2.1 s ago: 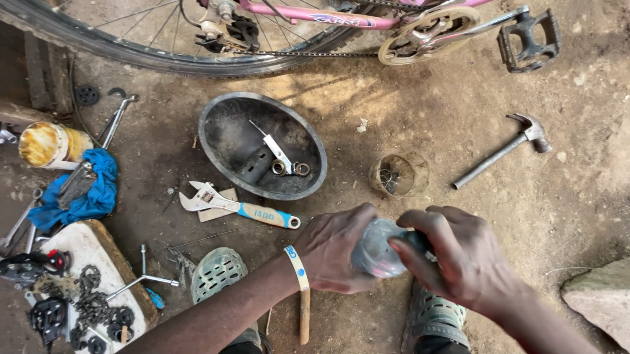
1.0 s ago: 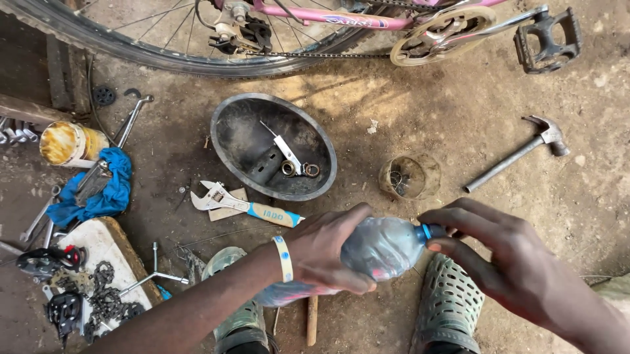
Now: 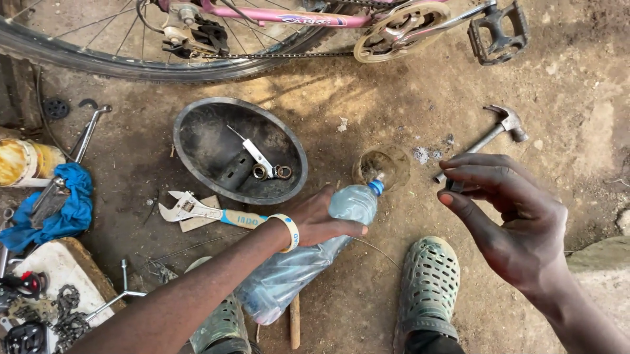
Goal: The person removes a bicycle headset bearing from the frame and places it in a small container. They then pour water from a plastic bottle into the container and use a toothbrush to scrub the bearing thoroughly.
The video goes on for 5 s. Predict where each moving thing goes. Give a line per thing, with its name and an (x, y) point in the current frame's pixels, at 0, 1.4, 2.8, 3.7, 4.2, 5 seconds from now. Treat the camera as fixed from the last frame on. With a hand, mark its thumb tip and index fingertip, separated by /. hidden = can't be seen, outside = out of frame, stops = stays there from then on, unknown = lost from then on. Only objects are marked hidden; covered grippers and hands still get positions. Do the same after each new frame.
clear plastic water bottle: (307, 256) (329, 238) (243, 221) (111, 188) (67, 178) (81, 194)
small black bottle cap: (455, 184) (381, 234) (222, 209) hidden hidden hidden
left hand: (365, 232)/(338, 189) (341, 275)/(338, 210) (212, 268)/(197, 197) (51, 216)/outside (21, 215)/outside outside
right hand: (443, 199)/(451, 183) (388, 257)/(376, 236) (213, 222)/(238, 209) (43, 185)/(73, 185) outside outside

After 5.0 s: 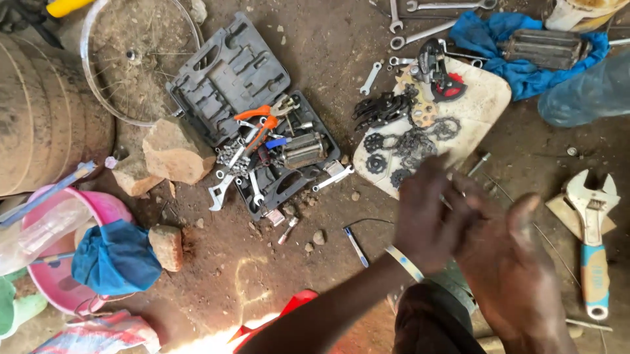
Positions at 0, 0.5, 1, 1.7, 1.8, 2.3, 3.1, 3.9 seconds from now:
blue toothbrush: (356, 247) (365, 259) (371, 268) (423, 246) (437, 244) outside outside outside
left hand: (463, 203)/(457, 157) (418, 246)/(415, 245) (350, 263)/(370, 251) (419, 251)/(424, 247) (432, 252)/(435, 244) (507, 299)/(512, 283) outside outside
right hand: (536, 193)/(440, 172) (555, 194)/(492, 165) (371, 264)/(381, 264) (425, 242)/(424, 224) (431, 248)/(431, 237) outside outside outside

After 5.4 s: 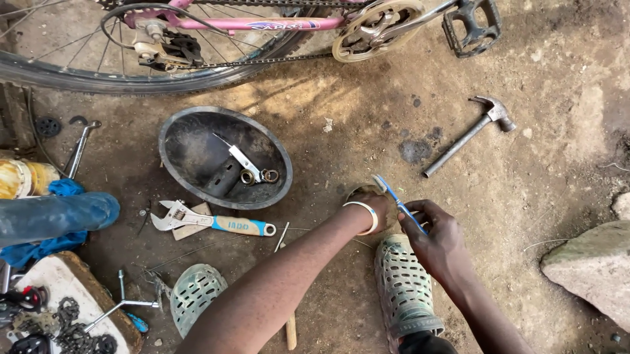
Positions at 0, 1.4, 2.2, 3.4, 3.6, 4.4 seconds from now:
blue toothbrush: (401, 205) (384, 235) (386, 245) (394, 227) (404, 232) outside
small clear plastic container: (372, 204) (374, 221) stops
metal headset bearing ring: hidden hidden hidden (371, 228) (370, 224) (428, 315)
left hand: (378, 223)/(375, 222) (358, 266)/(369, 259) (358, 289)/(379, 271) (381, 247)/(377, 234) (384, 236)/(378, 226) (398, 328)/(405, 318)
right hand: (398, 220)/(399, 213) (405, 243)/(388, 232) (396, 257)/(388, 252) (396, 234)/(393, 226) (418, 233)/(406, 237) outside

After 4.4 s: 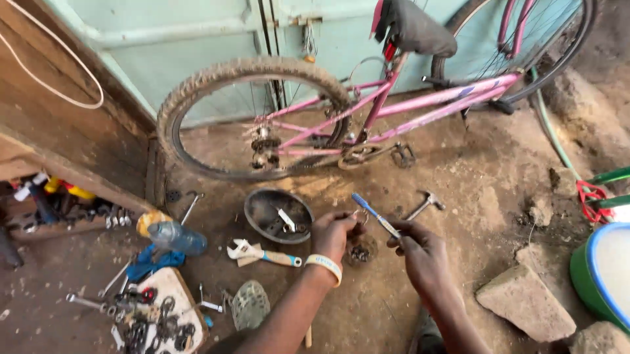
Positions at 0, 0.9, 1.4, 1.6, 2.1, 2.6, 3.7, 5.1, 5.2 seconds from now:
blue toothbrush: (379, 218) (386, 216) (386, 209) (384, 211) (383, 212) (388, 214) (391, 208) stops
metal headset bearing ring: (359, 216) (369, 216) (368, 201) (363, 198) (367, 208) (369, 201) (375, 198) (364, 188) (375, 193)
left hand: (354, 221)/(355, 217) (368, 208)/(373, 208) (365, 199)/(370, 195) (360, 196)/(366, 196) (362, 204)/(367, 204) (362, 202)/(364, 202) (371, 199)/(376, 198) (359, 192)/(361, 190) (372, 201)/(372, 198)
right hand: (407, 238)/(392, 226) (394, 222)/(390, 223) (390, 219)/(387, 219) (388, 221)/(386, 221) (387, 222)/(386, 222) (391, 220)/(385, 222) (397, 219)/(393, 218) stops

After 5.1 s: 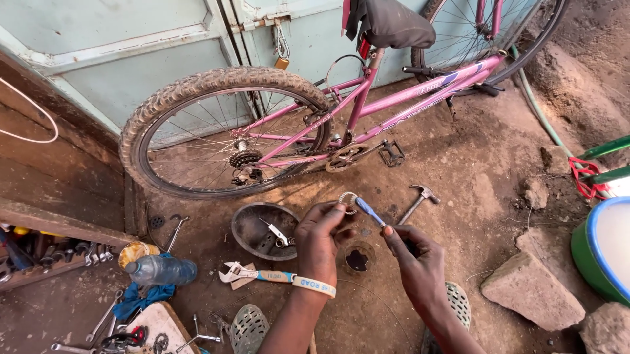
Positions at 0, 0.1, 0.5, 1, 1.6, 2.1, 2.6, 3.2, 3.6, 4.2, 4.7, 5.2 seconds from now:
blue toothbrush: (379, 220) (382, 218) (384, 221) (387, 216) (379, 221) (380, 223) (367, 227) (363, 232) (395, 217) (382, 219) (376, 217) (365, 225)
metal headset bearing ring: (348, 203) (362, 206) (364, 210) (340, 199) (347, 219) (343, 211) (343, 214) (314, 202) (370, 229) (364, 221) (356, 217) (343, 207)
left hand: (344, 208)/(345, 205) (359, 215)/(359, 213) (360, 220)/(359, 214) (338, 210)/(331, 201) (352, 215)/(357, 206) (339, 212)/(341, 204) (339, 213)/(342, 210) (315, 207)/(314, 200) (374, 232)/(376, 226) (355, 220)/(363, 221) (345, 216)/(352, 215) (334, 209)/(342, 206)
right hand: (389, 234)/(383, 237) (390, 232)/(384, 233) (391, 233)/(387, 235) (395, 234)/(389, 238) (387, 235)/(381, 239) (387, 234)/(384, 236) (375, 239)/(373, 241) (372, 244)/(368, 252) (379, 239)/(377, 235) (390, 228)/(379, 229) (385, 228)/(376, 243) (376, 237)/(366, 252)

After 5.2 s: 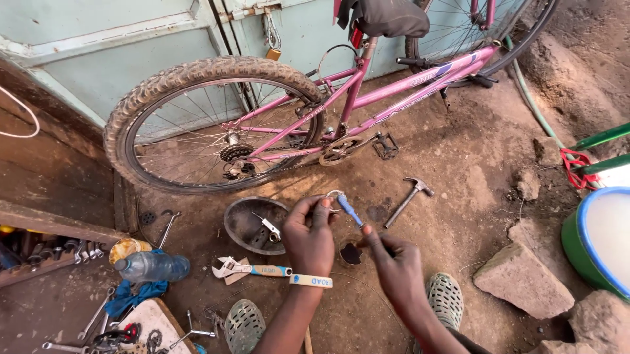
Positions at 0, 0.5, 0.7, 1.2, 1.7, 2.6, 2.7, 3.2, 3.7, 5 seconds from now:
blue toothbrush: (357, 219) (355, 223) (356, 222) (402, 193) (361, 225) (356, 223) (370, 205) (395, 209) (390, 205) (358, 248)
metal headset bearing ring: (335, 201) (327, 205) (329, 206) (316, 203) (340, 208) (335, 207) (336, 208) (359, 218) (356, 216) (325, 215)
left hand: (326, 203)/(333, 200) (316, 203)/(324, 204) (318, 203)/(325, 204) (306, 200)/(312, 204) (330, 205)/(337, 205) (325, 206)/(331, 204) (326, 206)/(333, 206) (350, 214)/(356, 211) (351, 216)/(350, 209) (336, 218)/(331, 209)
right hand: (368, 231)/(358, 246) (364, 233)/(360, 242) (368, 233)/(367, 236) (404, 214)/(400, 224) (375, 227)/(382, 229) (376, 222)/(375, 226) (383, 216)/(379, 224) (365, 232)/(367, 220) (374, 226)/(377, 205) (366, 251)/(367, 248)

